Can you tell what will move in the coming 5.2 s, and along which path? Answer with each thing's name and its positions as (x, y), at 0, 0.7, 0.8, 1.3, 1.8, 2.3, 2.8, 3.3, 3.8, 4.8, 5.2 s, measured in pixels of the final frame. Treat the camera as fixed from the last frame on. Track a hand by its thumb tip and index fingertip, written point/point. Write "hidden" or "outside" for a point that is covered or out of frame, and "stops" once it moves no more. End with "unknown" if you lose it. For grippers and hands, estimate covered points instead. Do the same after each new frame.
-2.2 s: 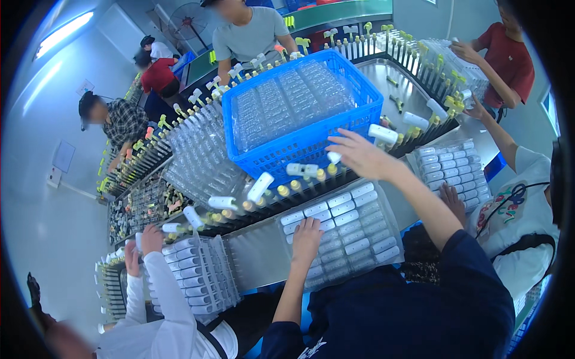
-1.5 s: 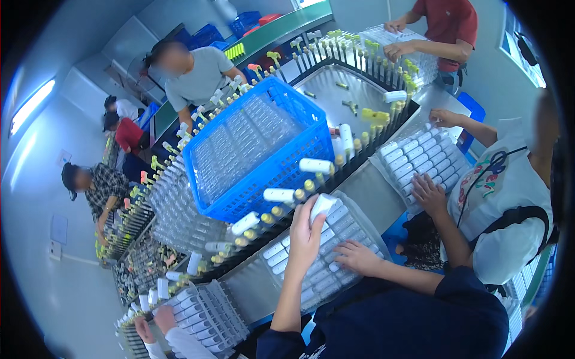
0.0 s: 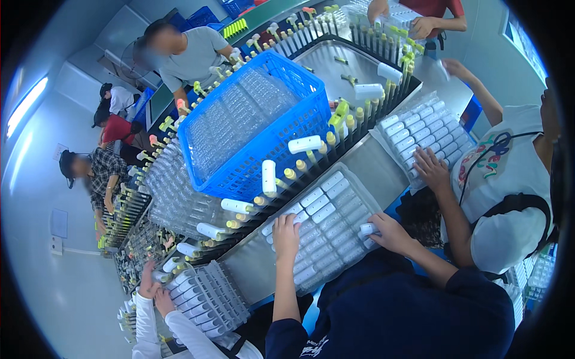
white plastic shell: (368, 230) (373, 215) (374, 216) (374, 210) (370, 212) (356, 133) (305, 147) (267, 176) (267, 176) (267, 176) hidden
white plastic shell: (297, 218) (283, 167) (272, 165) (233, 193) (210, 215) (188, 248) (188, 248) hidden hidden hidden hidden
white plastic shell: hidden hidden hidden hidden (272, 226) (272, 226) (272, 226) (271, 225) (308, 170) (265, 173) (238, 204)
white plastic shell: hidden hidden hidden hidden (338, 189) (338, 189) (338, 189) (338, 189) (337, 191) (337, 187) (360, 143)
left hand: (298, 225)/(294, 217) (287, 175)/(271, 169) (277, 173)/(260, 168) (236, 195)/(223, 195) (214, 222)/(206, 225) (277, 255)/(266, 248) (281, 237)/(275, 228) (277, 227)/(272, 217) (312, 168)/(304, 163) (276, 167)/(262, 170) (259, 199)/(236, 187)
right hand: (369, 236)/(369, 224) (364, 223)/(370, 214) (365, 223)/(371, 214) (367, 217)/(372, 210) (359, 221)/(364, 211) (356, 143)/(354, 128) (302, 166)/(295, 143) (341, 197)/(336, 189) (337, 194)/(333, 188) (343, 191)/(340, 183) (362, 131)/(359, 129)

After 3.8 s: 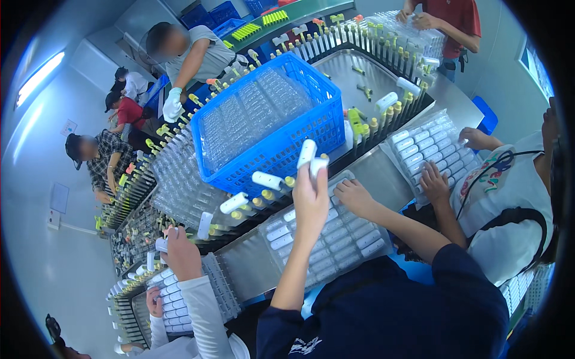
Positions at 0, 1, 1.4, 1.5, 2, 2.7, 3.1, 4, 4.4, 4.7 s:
white plastic shell: (318, 167) (277, 166) (247, 194) (234, 202) (155, 256) (155, 256) (155, 256) hidden hidden hidden
white plastic shell: (341, 197) (342, 191) (369, 151) (372, 136) (293, 133) (236, 203) (219, 209) hidden hidden hidden
white plastic shell: hidden hidden hidden hidden (282, 241) (283, 239) (284, 225) (285, 165) (272, 183) (246, 198)
white plastic shell: hidden hidden hidden hidden hidden hidden hidden (308, 203) (351, 189) (387, 152)
left hand: (321, 169)/(314, 163) (285, 165)/(272, 167) (265, 195)/(244, 180) (259, 208)/(238, 198) (284, 256)/(275, 248) (288, 244)/(285, 236) (285, 244)/(282, 233) (291, 171)/(281, 156) (288, 192)/(274, 171) (263, 209)/(246, 190)
right hand: (341, 200)/(338, 194) (348, 197)/(346, 189) (372, 139)/(369, 138) (366, 126)/(365, 125) (291, 134)/(301, 128) (245, 211)/(234, 198) (230, 238)/(213, 220) (313, 205)/(309, 198) (354, 180)/(346, 184) (390, 140)/(382, 142)

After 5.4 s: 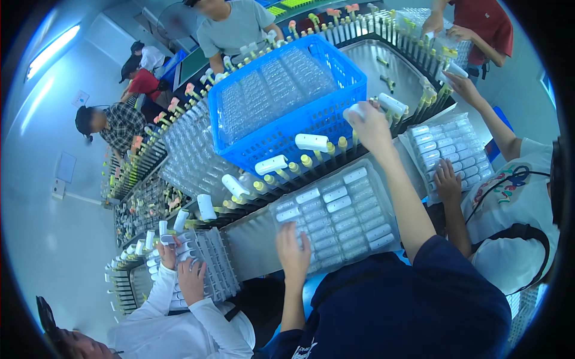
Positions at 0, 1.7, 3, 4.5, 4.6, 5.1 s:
white plastic shell: (354, 113) (214, 202) hidden hidden hidden hidden
white plastic shell: (287, 215) (289, 162) (198, 210) hidden hidden hidden
white plastic shell: hidden (371, 189) (305, 139) (221, 197) stops
white plastic shell: hidden hidden (295, 249) (296, 250) (291, 223) (276, 154)
white plastic shell: hidden hidden hidden (374, 231) (378, 220) (382, 213)
left hand: (300, 233)/(289, 223) (293, 163)/(286, 161) (296, 244)/(291, 237) (298, 252)/(294, 241) (292, 227)/(287, 215) (284, 157)/(271, 152)
right hand: (351, 113)/(358, 109) (369, 201)/(371, 188) (306, 144)/(313, 137) (379, 236)/(377, 224) (380, 231)/(379, 217) (383, 220)/(385, 209)

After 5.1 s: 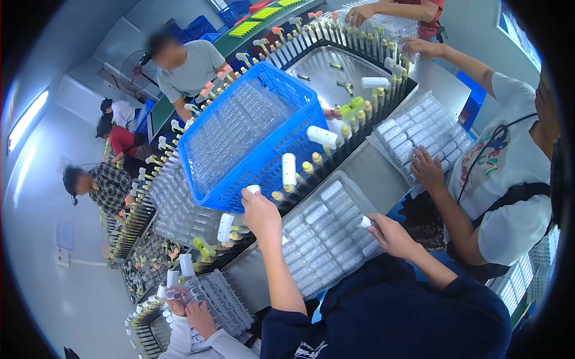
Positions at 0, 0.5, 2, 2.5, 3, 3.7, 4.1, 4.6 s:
white plastic shell: (252, 190) (225, 230) hidden hidden hidden hidden hidden hidden
white plastic shell: (366, 222) (341, 140) (218, 236) (218, 236) hidden hidden hidden hidden
white plastic shell: hidden (277, 242) (277, 167) (241, 210) (241, 210) (241, 210) hidden hidden
white plastic shell: hidden hidden (371, 248) (362, 144) (304, 138) (255, 196) stops
white plastic shell: hidden hidden hidden (315, 214) (300, 228) (315, 209) (324, 182) (337, 125)
white plastic shell: (332, 190) (332, 190) (332, 190) (332, 190) (332, 190) (327, 192) (339, 180) (376, 203)
left hand: (260, 192)/(247, 189) (275, 251)/(261, 244) (278, 168)/(267, 166) (283, 222)/(272, 212) (310, 234)/(305, 225) (319, 217)/(315, 206) (325, 195)/(310, 174) (329, 136)/(327, 121)
right hand: (370, 228)/(369, 217) (330, 143)/(333, 137) (376, 251)/(370, 243) (370, 142)/(370, 134) (302, 149)/(306, 135) (332, 194)/(326, 186) (343, 189)/(343, 179) (379, 207)/(379, 199)

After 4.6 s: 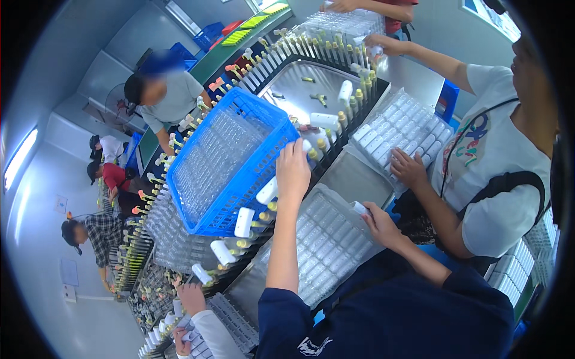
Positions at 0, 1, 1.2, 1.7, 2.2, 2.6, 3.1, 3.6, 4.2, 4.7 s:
clear plastic tray: (322, 244) (314, 250) (313, 251) (308, 258) (390, 293) (527, 279) (499, 312) (483, 332) hidden hidden
white plastic shell: (304, 146) (193, 277) (193, 277) (193, 277) hidden hidden hidden hidden hidden hidden
white plastic shell: (361, 209) (324, 113) (309, 127) (294, 162) hidden hidden hidden hidden hidden hidden
white plastic shell: hidden hidden hidden hidden hidden hidden hidden (312, 261) (307, 263) (273, 211)
white plastic shell: hidden hidden hidden hidden hidden hidden hidden hidden (353, 241) (344, 199)
left hand: (303, 154)/(299, 140) (286, 289)/(282, 289) (283, 288)/(282, 287) (273, 302)/(277, 297) (281, 285)/(287, 280) (310, 273)/(316, 273) (315, 274)/(311, 265) (318, 263)/(313, 255) (316, 267)/(310, 258) (289, 215)/(274, 205)
right hand: (363, 214)/(362, 205) (318, 126)/(320, 105) (301, 144)/(301, 120) (360, 217)/(365, 215) (399, 286)/(402, 265) unknown

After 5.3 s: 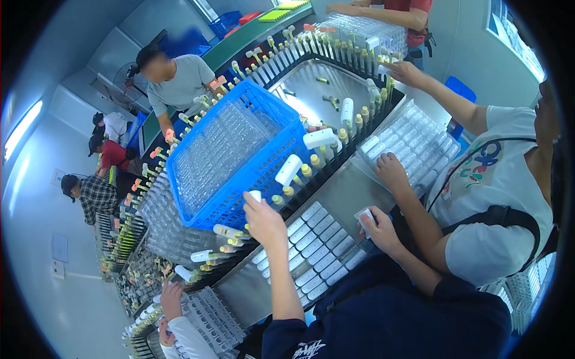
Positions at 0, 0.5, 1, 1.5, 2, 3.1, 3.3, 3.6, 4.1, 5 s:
white plastic shell: (254, 197) (196, 294) (196, 294) (196, 294) (196, 294) hidden hidden hidden hidden hidden
white plastic shell: (366, 221) (380, 126) (310, 132) (278, 179) (246, 213) (246, 213) hidden hidden hidden hidden
white plastic shell: hidden hidden hidden (290, 259) (289, 256) (214, 227) (214, 228) (201, 246) (263, 212) (234, 225)
white plastic shell: hidden hidden hidden hidden (329, 238) (337, 228) (335, 231) (337, 230) (331, 231) (350, 146)
left hand: (263, 200)/(244, 193) (272, 245)/(254, 236) (295, 258)/(281, 251) (300, 258)/(287, 253) (293, 258)/(288, 251) (213, 228)/(208, 222) (213, 232)/(208, 229) (198, 247)/(195, 244) (260, 214)/(253, 209) (258, 264)/(247, 260)
right hand: (361, 215)/(358, 217) (369, 126)/(376, 120) (306, 145)/(311, 125) (297, 218)/(287, 200) (333, 247)/(326, 241) (341, 235)/(336, 224) (338, 237)/(334, 226) (340, 235)/(336, 224) (334, 235)/(330, 223) (343, 135)/(343, 135)

